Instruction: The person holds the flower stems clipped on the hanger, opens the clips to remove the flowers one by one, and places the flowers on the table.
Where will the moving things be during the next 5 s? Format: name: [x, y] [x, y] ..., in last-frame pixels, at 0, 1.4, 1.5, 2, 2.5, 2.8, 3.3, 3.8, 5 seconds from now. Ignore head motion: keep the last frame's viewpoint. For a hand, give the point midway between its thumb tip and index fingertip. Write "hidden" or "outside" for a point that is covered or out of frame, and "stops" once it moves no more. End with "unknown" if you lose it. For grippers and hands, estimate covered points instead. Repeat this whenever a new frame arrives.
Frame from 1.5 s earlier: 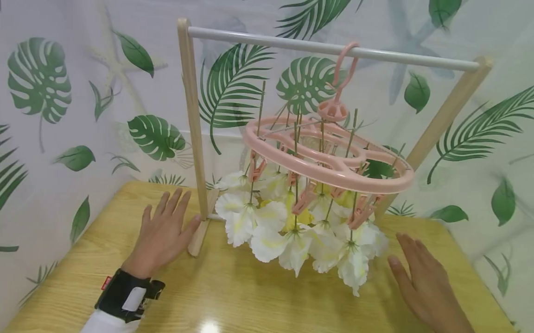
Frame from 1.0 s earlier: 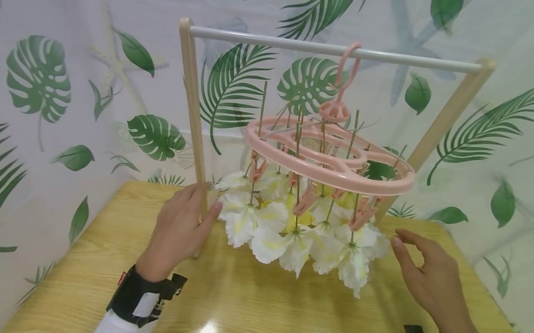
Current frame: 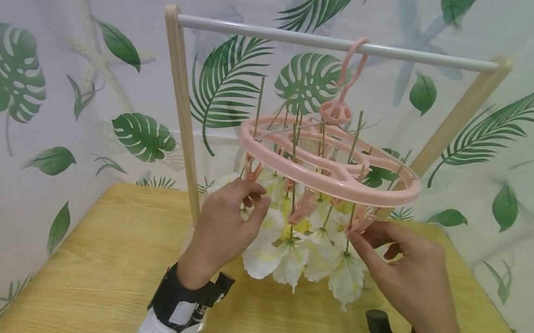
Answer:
white artificial flower with green stem: [347, 275] [347, 275] [347, 275] [349, 279] [335, 290] [329, 289] [323, 290] [322, 292] [322, 296]
left hand: [277, 195] [342, 240] [346, 239] [352, 241] [350, 244] [345, 244] [344, 244] [346, 244] [348, 247]
right hand: [354, 228] [358, 217] [359, 217] [362, 215] [360, 217] [358, 216] [363, 215] [368, 215] [369, 214]

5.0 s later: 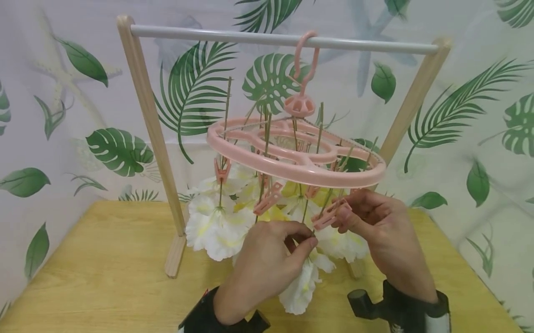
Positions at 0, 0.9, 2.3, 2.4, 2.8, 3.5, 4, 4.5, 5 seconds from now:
white artificial flower with green stem: [300, 287] [294, 293] [274, 308] [273, 309] [253, 303] [235, 296] [233, 293] [233, 293] [223, 299]
left hand: [321, 235] [312, 242] [284, 281] [282, 281] [267, 274] [253, 260] [251, 257] [251, 257] [246, 257]

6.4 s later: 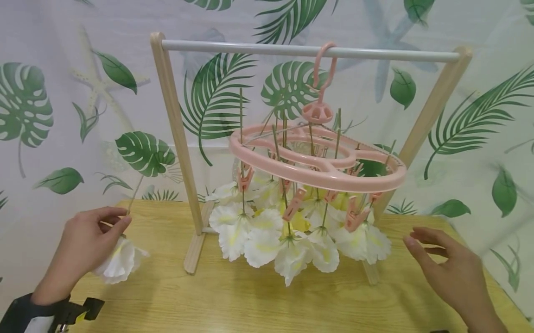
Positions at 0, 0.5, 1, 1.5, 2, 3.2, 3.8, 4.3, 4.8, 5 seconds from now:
white artificial flower with green stem: [122, 259] [92, 267] [46, 242] [55, 240] [60, 240] [63, 248] [66, 246] [81, 258] stops
left hand: [150, 211] [133, 222] [124, 228] [123, 222] [126, 222] [126, 223] [128, 223] [157, 204] [193, 194] [211, 193]
right hand: [405, 228] [406, 231] [404, 230] [404, 229] [401, 230] [401, 232] [399, 231] [395, 232] [394, 224] [390, 224]

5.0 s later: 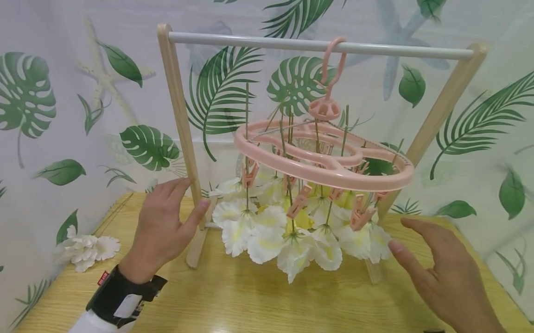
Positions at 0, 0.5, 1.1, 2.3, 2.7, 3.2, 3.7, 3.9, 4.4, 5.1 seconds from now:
left hand: [215, 189] [259, 206] [289, 213] [303, 215] [305, 219] [306, 217] [308, 220] stops
right hand: [395, 224] [372, 234] [320, 224] [304, 194] [304, 201] [309, 193] [313, 191] [314, 191] [312, 192] [310, 195]

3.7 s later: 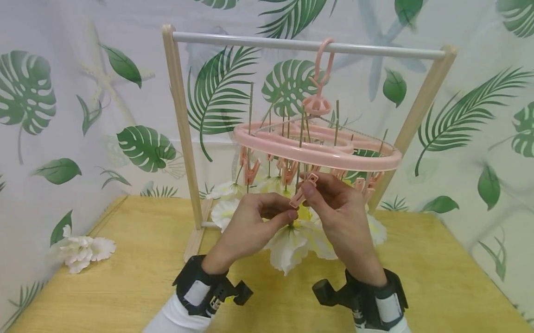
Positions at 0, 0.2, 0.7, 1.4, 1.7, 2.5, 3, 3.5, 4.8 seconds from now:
white artificial flower with green stem: [290, 245] [289, 245] [288, 245] [289, 249] [288, 250] [286, 245] [281, 245] [269, 254] [247, 265]
left hand: [303, 209] [303, 209] [302, 210] [301, 211] [301, 212] [299, 208] [294, 210] [284, 219] [261, 236]

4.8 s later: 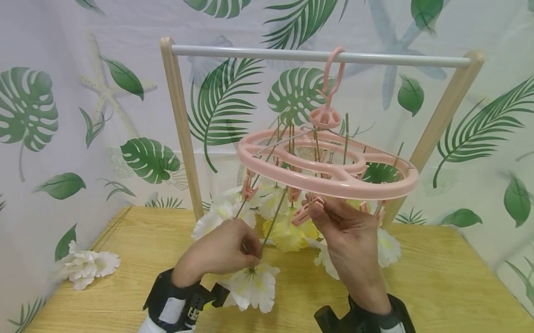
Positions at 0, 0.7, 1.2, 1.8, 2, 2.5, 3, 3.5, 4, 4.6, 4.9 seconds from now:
white artificial flower with green stem: [252, 285] [241, 285] [226, 284] [198, 284] [193, 280] [183, 262] [171, 255] [156, 239] [146, 233] [128, 249] [79, 252]
left hand: [266, 255] [256, 257] [240, 252] [218, 244] [213, 242] [204, 228] [193, 220] [178, 203] [164, 197] [148, 211] [151, 219]
right hand: [315, 196] [315, 196] [315, 195] [314, 198] [313, 198] [311, 200] [309, 200] [305, 206] [291, 221] [289, 236] [289, 238]

